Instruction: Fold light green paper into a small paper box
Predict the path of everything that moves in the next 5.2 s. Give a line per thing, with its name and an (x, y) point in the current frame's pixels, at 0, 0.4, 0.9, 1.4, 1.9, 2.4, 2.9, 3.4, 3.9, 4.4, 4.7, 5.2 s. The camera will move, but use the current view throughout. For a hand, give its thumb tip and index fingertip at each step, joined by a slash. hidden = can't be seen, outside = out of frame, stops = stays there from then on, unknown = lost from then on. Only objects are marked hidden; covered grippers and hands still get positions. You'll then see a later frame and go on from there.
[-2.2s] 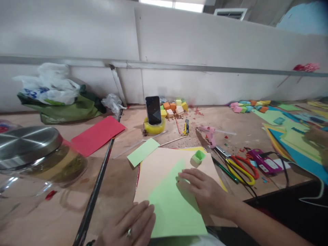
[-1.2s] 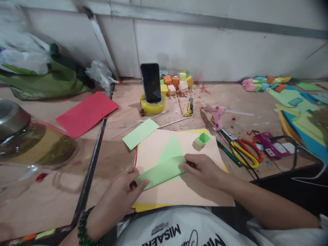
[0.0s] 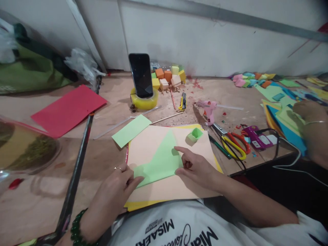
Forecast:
light green paper sheet: (161, 163) (162, 164) (162, 161) (163, 163) (163, 161) (171, 160) (171, 152) (173, 157) (169, 156) (176, 171) (180, 174) (179, 172)
green utility knife: (220, 148) (220, 148) (220, 148) (220, 148) (220, 148) (220, 148) (220, 148) (220, 148) (217, 144) (248, 160) (214, 175) (215, 179)
left hand: (140, 174)/(129, 189) (140, 174)/(132, 186) (142, 188)/(158, 180) (116, 201)/(142, 190) (128, 191)/(150, 179) (166, 176)/(173, 156) (166, 166)/(174, 152) (170, 179)/(173, 174) (163, 167)/(164, 160) (170, 171)/(169, 177) (173, 173)/(180, 164) (178, 181)/(175, 168)
right hand: (178, 169)/(172, 148) (179, 169)/(173, 147) (172, 183)/(166, 181) (191, 177)/(181, 177) (177, 180)/(171, 177) (189, 172)/(181, 173) (190, 174)/(174, 169) (195, 182)/(192, 182) (223, 148)/(221, 146) (264, 172)/(251, 168) (226, 185)/(216, 176) (229, 188)/(217, 183)

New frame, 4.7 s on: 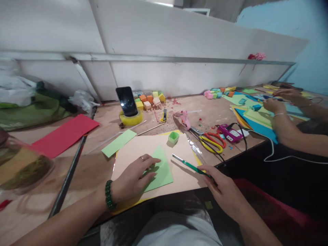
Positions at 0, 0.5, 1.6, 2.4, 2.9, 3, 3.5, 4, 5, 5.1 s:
green utility knife: (192, 167) (192, 170) (188, 189) (182, 191) (179, 190) (178, 189) (180, 183) (181, 184) (164, 189) (161, 191)
left hand: (154, 170)/(161, 163) (160, 178)/(158, 168) (159, 172)/(165, 160) (159, 172)/(165, 160) (160, 171)/(166, 159) (160, 168)/(165, 157) (155, 169)/(163, 158) (155, 171)/(166, 164) stops
right hand: (203, 174)/(195, 169) (204, 175)/(197, 175) (194, 191)/(188, 189) (193, 195)/(187, 192) (188, 195)/(183, 191) (186, 192)/(181, 188) (187, 184)/(180, 181) (187, 185)/(182, 184) (175, 190)/(170, 188) (173, 192)/(169, 190)

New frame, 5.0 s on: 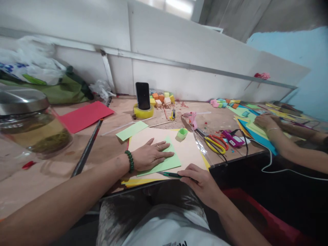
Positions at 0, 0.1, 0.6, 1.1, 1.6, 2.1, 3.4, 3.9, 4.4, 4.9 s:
light green paper sheet: (169, 159) (169, 160) (168, 160) (168, 158) (166, 157) (164, 154) (156, 164) (159, 151) (157, 136) (160, 129)
green utility knife: (173, 175) (171, 176) (169, 178) (163, 180) (183, 164) (205, 147) hidden hidden (202, 141) (202, 141)
light green paper strip: hidden hidden hidden hidden hidden (162, 169) (116, 143) (109, 145) (98, 147) (98, 147)
left hand: (165, 159)/(174, 155) (165, 159)/(174, 155) (163, 155)/(172, 148) (163, 157)/(171, 150) (163, 156)/(168, 148) (162, 159)/(158, 148) (147, 136)/(153, 127) (154, 141)/(149, 144) (145, 126)/(136, 131) (132, 120)/(129, 126)
right hand: (184, 177)/(178, 176) (182, 179)/(177, 177) (178, 179)/(173, 177) (173, 180)/(168, 179) (193, 169)/(185, 165) (207, 149)/(201, 143) (161, 161)/(150, 151) (154, 144)/(155, 144) (166, 127)/(166, 130) (183, 118)/(184, 120)

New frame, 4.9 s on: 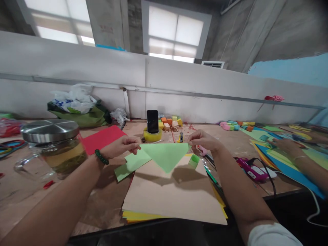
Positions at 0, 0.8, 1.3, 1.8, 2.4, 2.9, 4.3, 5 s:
light green paper sheet: (166, 154) (155, 147) (160, 144) (162, 148) (150, 139) (155, 144) (152, 166) (157, 164)
left hand: (141, 146)/(138, 151) (151, 142)/(147, 149) (165, 163)/(159, 139) (164, 162)/(162, 145) (153, 149)/(153, 141) (159, 156)/(159, 144) unknown
right hand: (190, 144)/(191, 146) (177, 134)/(173, 140) (163, 150)/(167, 136) (165, 152)/(166, 137) (171, 153)/(157, 145) (168, 151)/(163, 151) (159, 163)/(166, 165) (163, 164)/(164, 158)

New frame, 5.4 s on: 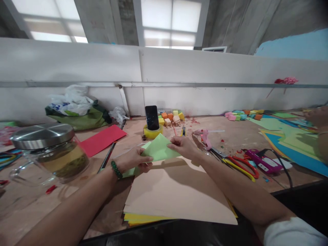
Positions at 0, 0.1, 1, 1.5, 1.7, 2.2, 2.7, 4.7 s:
light green paper sheet: (159, 149) (159, 149) (154, 167) (155, 172) (156, 172) (160, 170) (163, 170) (163, 168)
left hand: (157, 162)/(150, 165) (157, 161)/(149, 167) (157, 153)/(149, 162) (160, 155)/(149, 164) (160, 156)/(151, 164) (155, 160)/(160, 162) (151, 180)/(162, 187) (155, 191)/(155, 195)
right hand: (167, 146)/(172, 149) (167, 145)/(172, 149) (162, 158)/(167, 162) (161, 162)/(171, 163) (162, 163)/(171, 164) (164, 165)/(174, 165) (166, 166)/(171, 165) (180, 188)/(179, 188)

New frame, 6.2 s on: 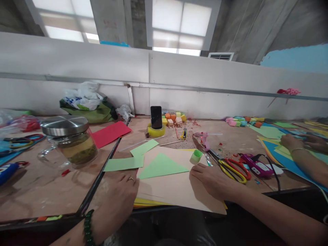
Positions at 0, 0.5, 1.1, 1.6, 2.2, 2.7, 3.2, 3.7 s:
light green paper sheet: (162, 167) (162, 164) (165, 153) (163, 154) (166, 157) (164, 159) (165, 159) (162, 147)
left hand: (128, 191)/(136, 186) (158, 180)/(157, 158) (157, 157)/(160, 160) (157, 171)/(165, 168) (155, 160)/(150, 163) (155, 158)/(150, 160) (160, 159)/(157, 139) (155, 145)/(153, 147)

